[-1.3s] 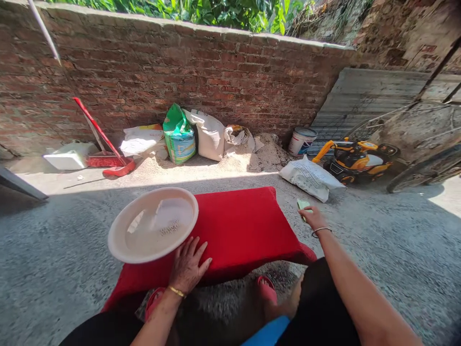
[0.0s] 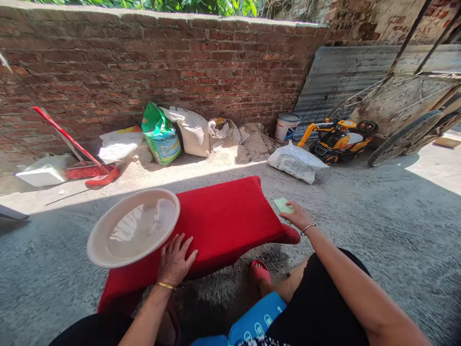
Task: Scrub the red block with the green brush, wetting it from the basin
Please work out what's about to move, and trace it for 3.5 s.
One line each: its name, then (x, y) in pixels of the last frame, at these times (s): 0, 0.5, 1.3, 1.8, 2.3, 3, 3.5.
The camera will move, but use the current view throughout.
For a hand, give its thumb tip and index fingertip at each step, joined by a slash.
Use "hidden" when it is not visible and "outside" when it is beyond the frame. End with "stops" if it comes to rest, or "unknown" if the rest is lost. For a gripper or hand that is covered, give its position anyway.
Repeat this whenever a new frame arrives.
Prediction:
green scrub brush: (283, 206) (269, 222) (242, 254) (305, 245) (244, 261) (211, 250) (224, 245)
left hand: (193, 250)/(192, 238) (194, 250)/(192, 238) (196, 252)/(194, 238) (197, 251)/(194, 238) (173, 258)/(177, 252) (147, 271)/(150, 264) (145, 271)/(149, 264)

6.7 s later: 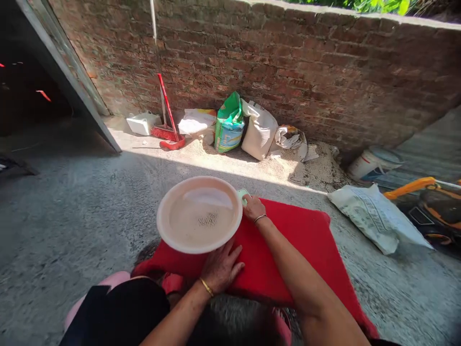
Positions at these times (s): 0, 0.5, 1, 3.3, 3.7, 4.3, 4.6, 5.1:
green scrub brush: (243, 197) (361, 241) (309, 225) (341, 245) (350, 253) (338, 253) (366, 267) (372, 280)
left hand: (242, 266)/(242, 249) (243, 265)/(243, 248) (240, 259)/(241, 246) (238, 258)/(240, 246) (237, 258)/(240, 246) (237, 258)/(239, 246) (236, 257)/(240, 246) (241, 257)/(242, 247)
right hand: (240, 203)/(245, 199) (353, 242)/(361, 243) (306, 233)/(309, 227) (344, 240)/(334, 240) (351, 245)/(345, 246) (337, 242)/(335, 246) (366, 262)/(357, 263) (369, 279)/(367, 278)

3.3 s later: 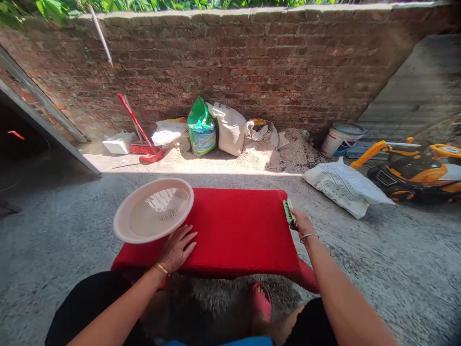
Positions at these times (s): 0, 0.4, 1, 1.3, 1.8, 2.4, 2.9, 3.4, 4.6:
green scrub brush: (290, 213) (300, 219) (291, 221) (308, 227) (314, 237) (252, 234) (266, 253) (294, 262) (286, 261)
left hand: (194, 242)/(197, 233) (194, 243)/(197, 233) (193, 242)/(197, 233) (193, 242)/(197, 233) (195, 241)/(199, 232) (195, 241)/(198, 232) (196, 241)/(200, 233) (197, 242)/(200, 233) (172, 252)/(183, 244)
right hand: (289, 209)/(286, 211) (299, 212)/(297, 214) (289, 213)/(289, 216) (307, 223)/(303, 226) (310, 236)/(312, 237) (250, 248)/(254, 235) (258, 262)/(269, 254) (288, 274)/(298, 266) (276, 269)/(289, 264)

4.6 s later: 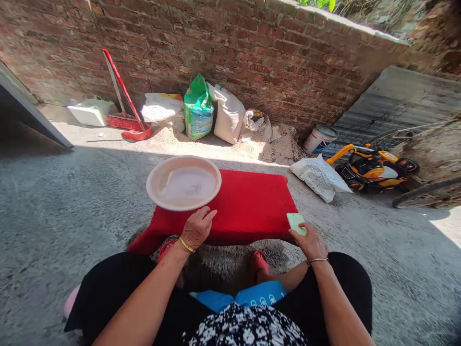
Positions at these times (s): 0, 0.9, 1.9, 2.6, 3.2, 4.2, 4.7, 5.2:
green scrub brush: (296, 224) (255, 216) (240, 208) (228, 209) (298, 213) hidden (221, 172) (297, 183)
left hand: (208, 219)/(215, 213) (150, 201)/(153, 195) (150, 201)/(154, 195) (150, 196)/(148, 189) (167, 192)/(154, 185) (218, 224)/(219, 213) stops
right hand: (290, 229)/(297, 227) (250, 218)/(256, 217) (239, 208)/(241, 208) (222, 216)/(230, 206) (295, 221)/(295, 212) unknown

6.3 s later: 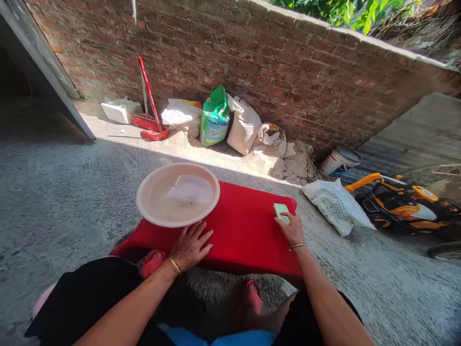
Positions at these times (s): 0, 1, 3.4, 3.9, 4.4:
green scrub brush: hidden (270, 230) hidden (297, 264) (297, 267)
left hand: (209, 244)/(212, 232) (209, 243)/(212, 232) (177, 187)/(173, 186) (242, 193)/(241, 199) (198, 182)/(197, 183)

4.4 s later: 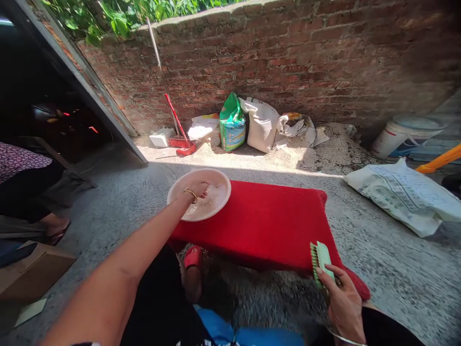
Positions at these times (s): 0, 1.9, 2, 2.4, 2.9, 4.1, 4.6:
green scrub brush: (322, 263) (318, 261) (320, 263) (325, 267) (326, 269) (338, 276) (337, 276)
left hand: (212, 183)/(212, 183) (241, 176)/(239, 184) (263, 178)/(263, 185) (258, 203)/(261, 206) (251, 220)/(247, 205) (263, 203)/(257, 194) (303, 240)/(303, 225)
right hand: (318, 269)/(323, 264) (316, 266)/(321, 264) (319, 268)/(323, 265) (324, 270)/(328, 269) (325, 271)/(328, 269) (341, 281)/(343, 279) (338, 280)/(340, 278)

